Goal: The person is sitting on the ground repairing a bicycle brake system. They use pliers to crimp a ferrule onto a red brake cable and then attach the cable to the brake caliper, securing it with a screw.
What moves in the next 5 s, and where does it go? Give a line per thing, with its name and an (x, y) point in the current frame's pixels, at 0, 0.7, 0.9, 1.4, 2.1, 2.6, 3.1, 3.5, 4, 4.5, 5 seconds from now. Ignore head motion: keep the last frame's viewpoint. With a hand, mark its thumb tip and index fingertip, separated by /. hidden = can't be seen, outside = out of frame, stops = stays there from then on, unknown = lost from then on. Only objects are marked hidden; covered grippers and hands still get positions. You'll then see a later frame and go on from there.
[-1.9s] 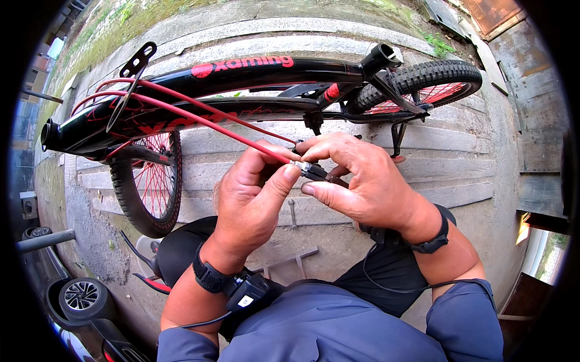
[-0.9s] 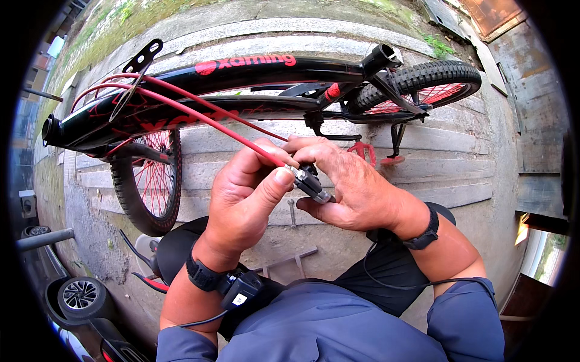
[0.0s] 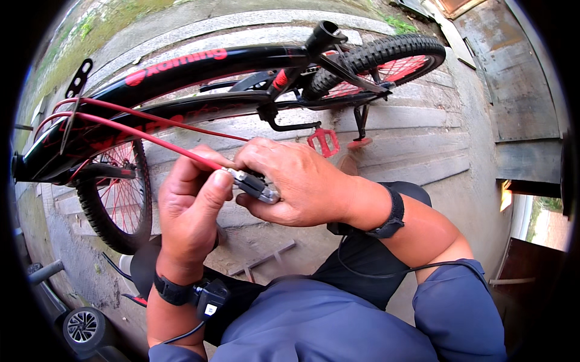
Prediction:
black and silver brake lever with red cable: (254, 186) (243, 180) (244, 179) (244, 177) (243, 176) (241, 171) (230, 139) (234, 136) (240, 131) (246, 127) (235, 127)
left hand: (226, 174)/(228, 165) (215, 167)/(220, 155) (214, 166)/(219, 154) (214, 165)/(219, 153) (216, 164)/(221, 153) (215, 161)/(222, 151) (198, 133)/(207, 128) (189, 128)/(190, 119) (119, 195)/(119, 178) (118, 264)/(116, 257) (200, 296)/(200, 293)
right hand: (249, 200)/(242, 170) (250, 203)/(238, 157) (250, 201)/(239, 155) (251, 197)/(239, 154) (253, 197)/(238, 154) (253, 193)/(238, 145) (261, 176)/(265, 111) (266, 199)/(264, 139) (290, 209)/(290, 143) (276, 196)/(270, 139) (286, 179)/(276, 147)

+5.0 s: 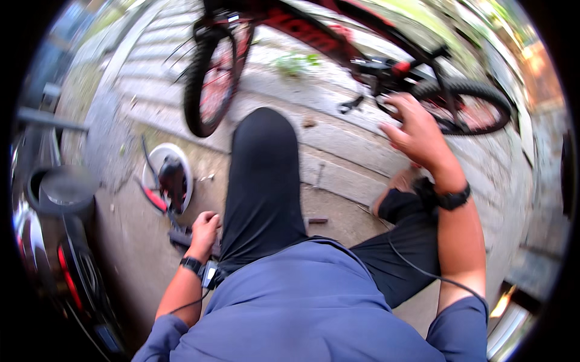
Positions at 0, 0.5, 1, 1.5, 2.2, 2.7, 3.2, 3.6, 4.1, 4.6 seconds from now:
small metal wrench: (319, 176) (319, 176) (319, 176) (319, 176) (319, 176) (319, 176) (316, 177) (331, 169) (337, 175) (380, 169)
left hand: (216, 215)/(217, 214) (221, 227)/(222, 227) (222, 221)/(223, 222) (219, 199)/(221, 198) (200, 199)/(204, 202) (215, 178)/(215, 181) (217, 177)/(216, 178) (215, 176)/(215, 176) (202, 164)/(202, 161) (325, 31)/(333, 30)
right hand: (385, 126)/(388, 101) (363, 151)/(361, 137) (342, 164)/(342, 153) (340, 175)/(344, 173) (322, 185)/(326, 178) (319, 179)/(317, 176) (316, 175)/(315, 176) (326, 173)/(326, 173) (337, 179)/(336, 180) (389, 158)/(384, 158)

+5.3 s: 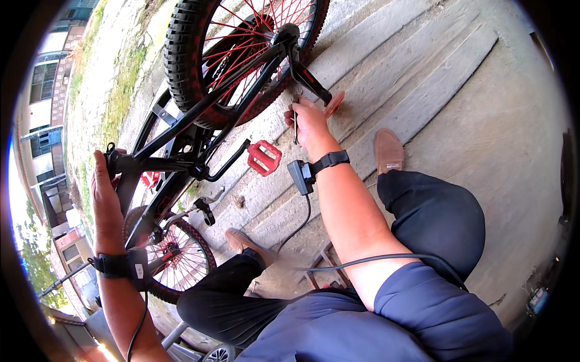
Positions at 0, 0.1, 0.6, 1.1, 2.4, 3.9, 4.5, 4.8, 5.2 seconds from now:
small metal wrench: (295, 125) (291, 119) (278, 106) (275, 101) (274, 91) (274, 98) (282, 91) (284, 83) (289, 84)
right hand: (293, 102)/(289, 97) (288, 97)/(284, 92) (277, 89)/(273, 87) (275, 80)/(273, 78) (276, 79)/(272, 75) (268, 93)/(271, 92) (275, 102)/(279, 97) (283, 93)/(288, 85) (293, 93)/(296, 84)

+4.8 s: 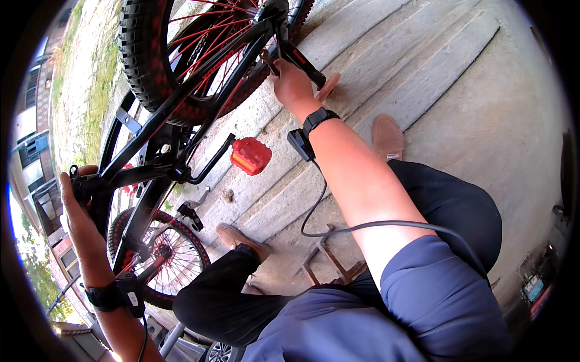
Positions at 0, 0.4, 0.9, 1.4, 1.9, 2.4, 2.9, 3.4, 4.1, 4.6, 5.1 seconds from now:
small metal wrench: (271, 66) (277, 66) (279, 71) (267, 85) (267, 78) (269, 77) (267, 70) (263, 64) (256, 80) (273, 70) (282, 59)
right hand: (270, 77)/(275, 68) (281, 77)/(285, 67) (280, 82)/(286, 74) (264, 86)/(261, 90) (267, 76)/(265, 80) (267, 67)/(265, 76) (265, 59)/(256, 68) (260, 54)/(259, 62) (255, 67)/(252, 77) (272, 79)/(277, 75) (290, 65)/(293, 61)

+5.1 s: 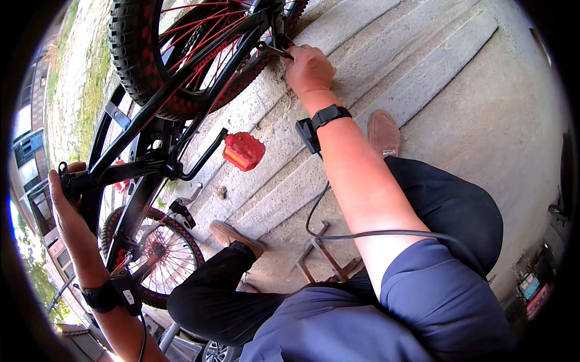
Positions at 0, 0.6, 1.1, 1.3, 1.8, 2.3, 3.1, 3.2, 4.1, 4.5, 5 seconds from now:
small metal wrench: (278, 52) (282, 52) (271, 62) (268, 58) (264, 64) (256, 73) (260, 71) (267, 58) (284, 57) (292, 114) (290, 123)
right hand: (286, 58)/(289, 54) (278, 58)/(284, 56) (281, 67)/(269, 77) (278, 62)/(270, 69) (268, 72)/(263, 77) (254, 69)/(247, 74) (253, 76)/(252, 78) (266, 72)/(266, 71) (289, 58)/(291, 58) (290, 118)/(294, 119) (265, 53)/(260, 61)

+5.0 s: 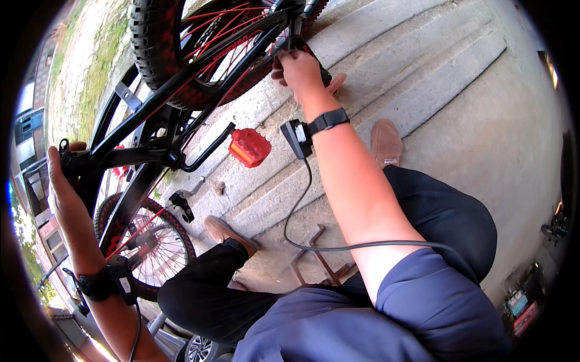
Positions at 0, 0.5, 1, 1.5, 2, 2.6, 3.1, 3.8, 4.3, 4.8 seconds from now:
left hand: (55, 153)/(79, 144) (56, 137)/(85, 133) (55, 139)/(82, 130) (55, 134)/(84, 130) (55, 147)/(80, 138) (55, 146)/(81, 140) (55, 146)/(80, 140) (60, 144)/(82, 134) (50, 158)/(66, 140) (142, 242)/(145, 231)
right hand: (280, 52)/(274, 59) (284, 35)/(280, 40) (285, 34)/(283, 37) (287, 36)/(287, 35) (276, 39)/(277, 39) (278, 37)/(276, 40) (279, 40)/(276, 41) (292, 42)/(290, 43) outside (26, 233)/(28, 198)

